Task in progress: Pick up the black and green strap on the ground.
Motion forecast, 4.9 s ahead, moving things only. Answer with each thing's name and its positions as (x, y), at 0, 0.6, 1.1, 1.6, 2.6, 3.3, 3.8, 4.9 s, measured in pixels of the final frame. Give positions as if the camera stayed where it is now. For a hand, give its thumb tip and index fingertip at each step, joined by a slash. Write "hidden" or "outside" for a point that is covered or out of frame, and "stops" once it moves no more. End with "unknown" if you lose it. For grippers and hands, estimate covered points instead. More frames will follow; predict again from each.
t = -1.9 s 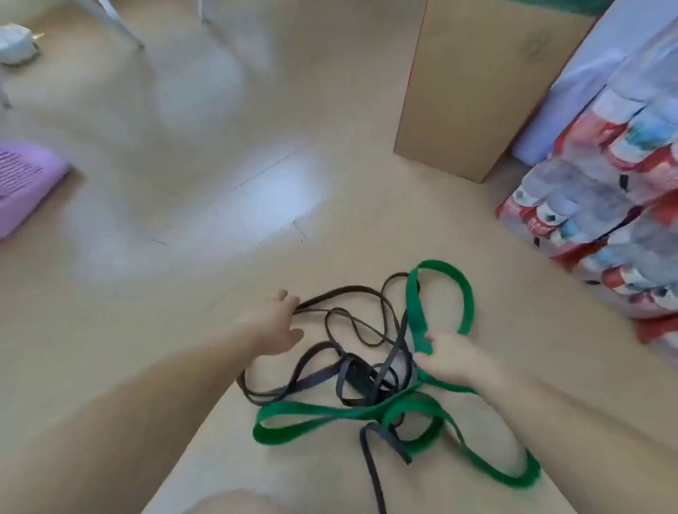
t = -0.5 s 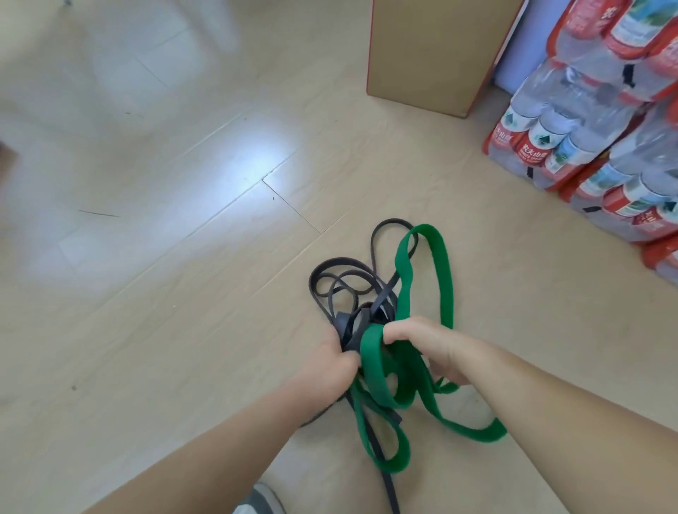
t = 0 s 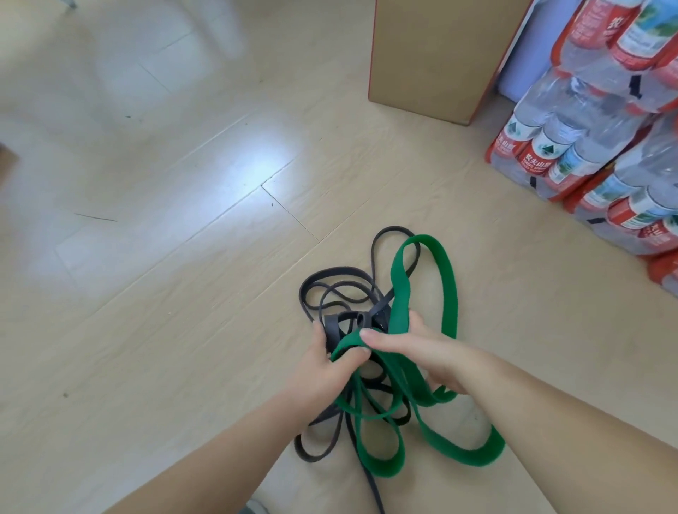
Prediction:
wide black strap: (347, 323) (338, 327) (356, 297) hidden hidden hidden hidden hidden
green strap: (397, 362) (389, 357) (398, 338) hidden hidden hidden hidden hidden
thin black band: (362, 290) (354, 294) (376, 263) hidden hidden hidden hidden hidden
left hand: (367, 341)/(334, 313) (363, 350)/(346, 337) (372, 340)/(369, 311) unknown
right hand: (360, 329)/(404, 309) (369, 360)/(386, 329) (382, 345)/(393, 305) unknown

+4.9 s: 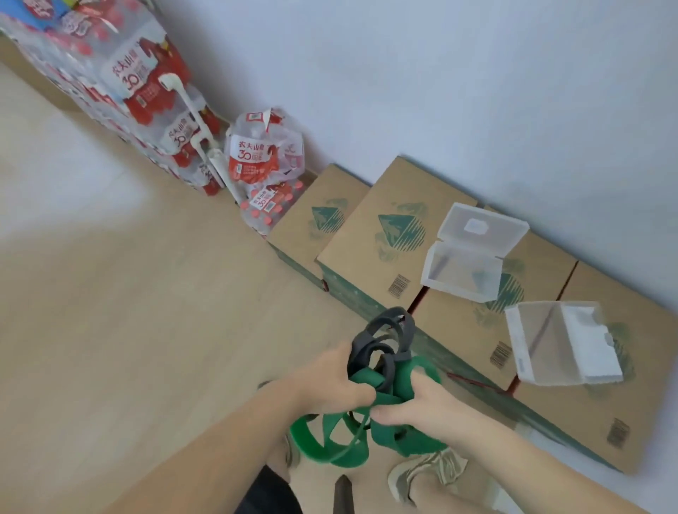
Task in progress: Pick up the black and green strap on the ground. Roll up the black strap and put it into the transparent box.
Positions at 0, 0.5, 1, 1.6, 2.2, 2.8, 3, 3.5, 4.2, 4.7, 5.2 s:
wide black strap: (379, 341) (362, 355) (364, 360) (340, 360) (357, 345) (378, 371) (395, 361) (388, 365) (373, 378) (387, 342) (377, 380)
green strap: (376, 408) (353, 390) (361, 393) (361, 402) stops
thin black band: hidden hidden hidden (349, 359) (351, 430) stops
left hand: (374, 393)/(366, 365) (355, 380)/(354, 365) (359, 365)/(352, 372) (336, 365)/(336, 362) (361, 349)/(361, 345) (369, 369)/(372, 360) (375, 362)/(385, 351) (374, 374)/(370, 374) (378, 382)/(368, 354) (365, 364)/(371, 348) (378, 384)/(381, 373)
right hand: (374, 417)/(370, 391) (356, 393)/(356, 382) (370, 384)/(372, 390) (377, 375)/(387, 377) (355, 355)/(350, 355) (378, 378)/(373, 376) (397, 352)/(386, 358) (406, 356)/(397, 372) (373, 377)/(374, 373) (419, 359)/(416, 357) (387, 386)/(375, 370)

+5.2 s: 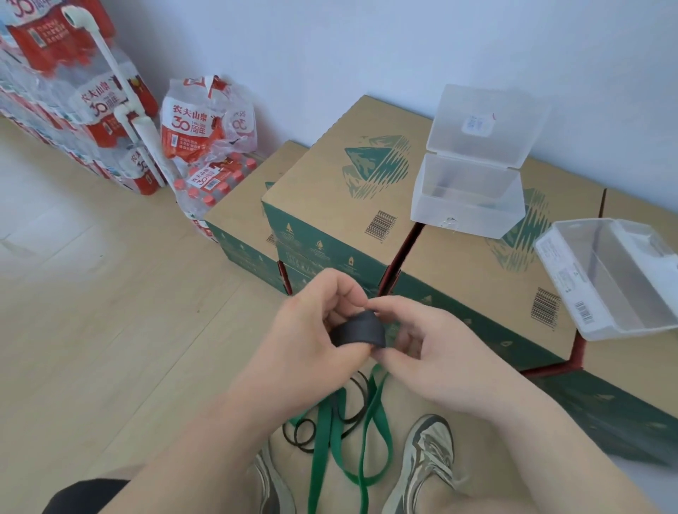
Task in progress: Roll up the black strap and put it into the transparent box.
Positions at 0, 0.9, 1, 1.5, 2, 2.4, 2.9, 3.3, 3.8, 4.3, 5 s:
wide black strap: (358, 331) (368, 314) (373, 318) (380, 322) (339, 326) (357, 303) (335, 312) (354, 316) (354, 318) (376, 317) (344, 324)
left hand: (361, 339)/(364, 307) (377, 336)/(378, 331) (382, 374)/(371, 351) (352, 323)/(328, 311) (376, 321)/(349, 286) (358, 362)/(346, 342) (340, 321)/(348, 294) (362, 376)/(351, 351) (354, 326)/(352, 314) (372, 360)/(358, 353) (364, 332)/(355, 308)
right hand: (378, 346)/(354, 312) (383, 304)/(372, 289) (405, 286)/(394, 273) (447, 300)/(434, 298) (353, 342)/(344, 301) (392, 272)/(386, 263) (378, 337)/(366, 293) (382, 291)/(372, 280) (380, 343)/(374, 302) (412, 275)/(404, 260) (371, 348)/(353, 307)

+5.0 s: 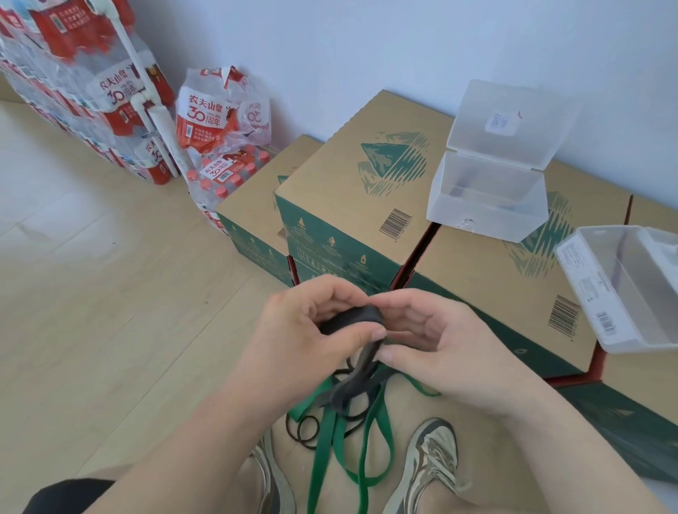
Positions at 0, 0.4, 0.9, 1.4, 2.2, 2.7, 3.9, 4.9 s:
wide black strap: (358, 323) (377, 293) (360, 311) (366, 309) (361, 288) (402, 424) hidden hidden
left hand: (379, 333)/(370, 308) (357, 314)/(360, 292) (380, 322)/(374, 293) (356, 310)/(376, 297) (343, 285)/(356, 277) (368, 426)/(390, 379) unknown
right hand: (385, 350)/(368, 307) (424, 292)/(412, 276) (384, 319)/(376, 306) (371, 322)/(370, 307) (365, 293)/(363, 299) (417, 435)/(416, 430) unknown

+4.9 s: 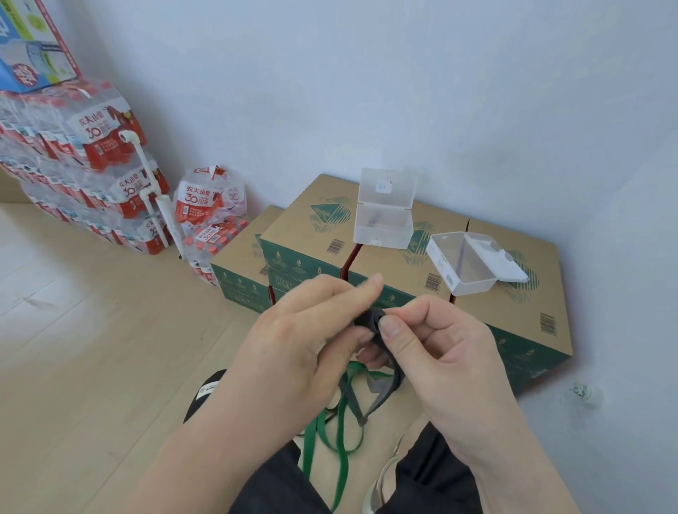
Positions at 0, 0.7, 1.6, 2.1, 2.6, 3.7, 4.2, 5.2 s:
wide black strap: (372, 321) (370, 323) (359, 307) (371, 318) (362, 297) (364, 295) (358, 322) (350, 325)
left hand: (360, 324)/(378, 282) (366, 325)/(352, 327) (343, 309)/(341, 284) (369, 335)/(363, 330) (348, 310)/(349, 286) (360, 322)/(345, 290) (353, 333)/(371, 295) (356, 336)/(370, 302)
right hand: (385, 322)/(381, 331) (382, 336)/(379, 321) (370, 315)/(372, 292) (378, 329)/(371, 307) (372, 324)/(380, 288) (379, 320)/(387, 289) (381, 325)/(361, 317) (383, 328)/(368, 315)

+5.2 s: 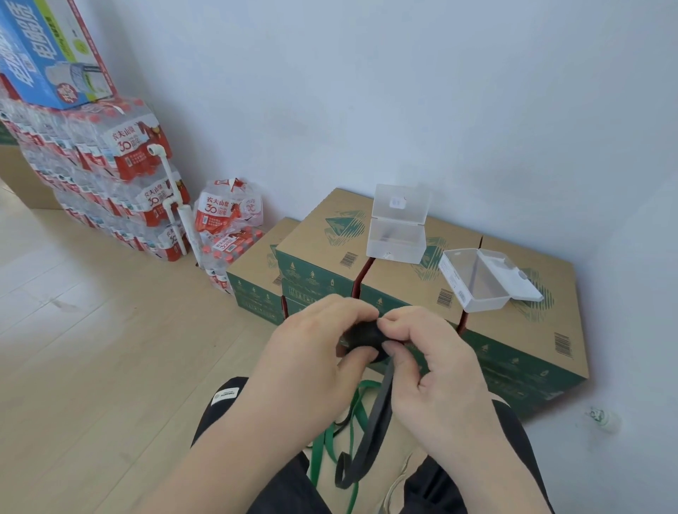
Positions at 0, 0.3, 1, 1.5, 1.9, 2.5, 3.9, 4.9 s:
wide black strap: (366, 338) (374, 305) (374, 327) (390, 317) (381, 316) (375, 327) (396, 295) (380, 294)
left hand: (370, 349)/(385, 316) (368, 320)/(349, 291) (364, 338)/(372, 314) (375, 330)/(369, 326) (367, 327)/(371, 296) (374, 336)/(380, 289) (369, 293)/(373, 266) (362, 304)/(347, 277)
right hand: (397, 342)/(383, 329) (396, 325)/(406, 307) (399, 326)/(389, 316) (412, 323)/(409, 303) (400, 324)/(406, 302) (411, 325)/(392, 311) (415, 306)/(435, 275) (413, 302)/(425, 284)

